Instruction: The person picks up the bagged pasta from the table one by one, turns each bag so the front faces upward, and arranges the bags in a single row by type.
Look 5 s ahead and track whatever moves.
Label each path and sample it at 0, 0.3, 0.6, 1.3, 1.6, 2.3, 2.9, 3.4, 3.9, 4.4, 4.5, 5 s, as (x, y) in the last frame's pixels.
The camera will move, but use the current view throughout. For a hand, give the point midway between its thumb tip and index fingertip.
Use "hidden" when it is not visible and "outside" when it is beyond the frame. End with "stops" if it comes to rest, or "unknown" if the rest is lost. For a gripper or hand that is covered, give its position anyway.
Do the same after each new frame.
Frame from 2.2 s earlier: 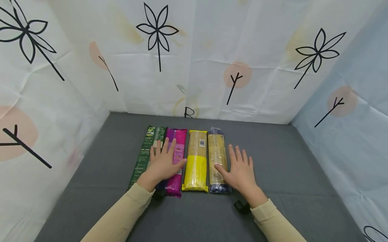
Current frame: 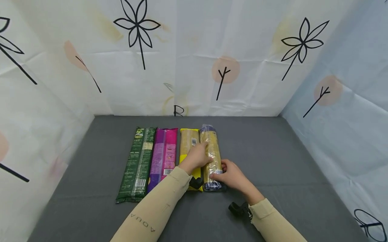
clear spaghetti bag with blue label: (212, 157) (211, 156) (211, 156) (209, 158) (209, 158) (206, 151) (211, 158) (224, 150) (242, 145) (243, 142) stops
right hand: (214, 169) (213, 168) (213, 168) (211, 170) (211, 172) (215, 160) (216, 170) (231, 158) (247, 150) stops

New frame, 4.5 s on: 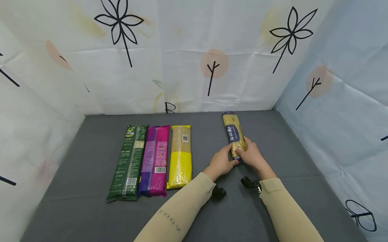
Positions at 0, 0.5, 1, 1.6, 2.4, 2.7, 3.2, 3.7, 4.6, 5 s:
yellow spaghetti bag: (181, 155) (181, 155) (181, 155) (181, 155) (182, 165) stops
left hand: (236, 153) (233, 158) (209, 150) (183, 138) (185, 140) (186, 140) (186, 140) (186, 140) (180, 131) (179, 127)
right hand: (240, 143) (240, 143) (232, 140) (197, 158) (189, 172) (190, 172) (189, 173) (188, 173) (182, 176) (182, 170)

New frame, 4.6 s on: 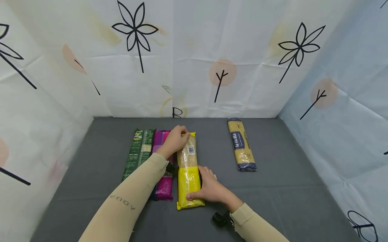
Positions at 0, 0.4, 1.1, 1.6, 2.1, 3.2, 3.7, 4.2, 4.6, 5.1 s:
yellow spaghetti bag: (189, 169) (188, 169) (196, 157) (194, 147) (189, 147) (185, 152) (188, 158) (197, 157) (209, 146) (217, 146)
left hand: (188, 136) (187, 132) (185, 127) (180, 127) (171, 129) (166, 132) (171, 135) (184, 146) (205, 163) (212, 165)
right hand: (189, 180) (190, 174) (199, 162) (201, 159) (195, 158) (198, 160) (199, 164) (204, 162) (214, 152) (223, 150)

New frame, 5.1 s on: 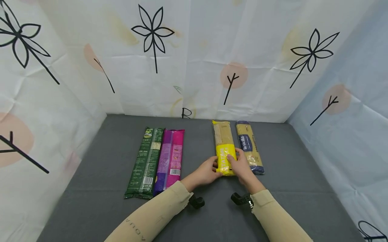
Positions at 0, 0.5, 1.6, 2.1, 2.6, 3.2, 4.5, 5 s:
left hand: (220, 166) (220, 165) (206, 150) (176, 134) (175, 131) (175, 130) (171, 133) (168, 125)
right hand: (231, 152) (231, 151) (224, 147) (195, 155) (180, 164) (175, 169) (176, 172) (182, 166)

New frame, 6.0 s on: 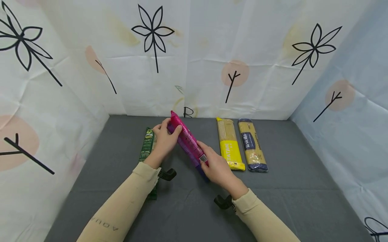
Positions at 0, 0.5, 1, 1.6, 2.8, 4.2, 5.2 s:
pink and purple spaghetti bag: (190, 147) (190, 143) (188, 145) (186, 142) (188, 153) (204, 143) (203, 143)
left hand: (175, 122) (172, 124) (168, 129) (166, 125) (171, 125) (196, 148) (196, 149)
right hand: (197, 153) (198, 153) (195, 157) (192, 159) (196, 157) (210, 148) (209, 148)

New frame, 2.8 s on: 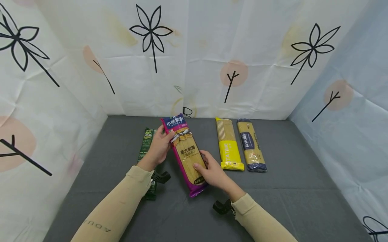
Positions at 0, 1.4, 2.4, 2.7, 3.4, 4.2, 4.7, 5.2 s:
pink and purple spaghetti bag: (187, 153) (203, 144) stops
left hand: (169, 126) (195, 149) (195, 149) (195, 150) (170, 135) (153, 133) (155, 136) (154, 137)
right hand: (195, 158) (209, 148) (208, 148) (207, 149) (182, 151) (158, 166) (155, 170) (156, 172)

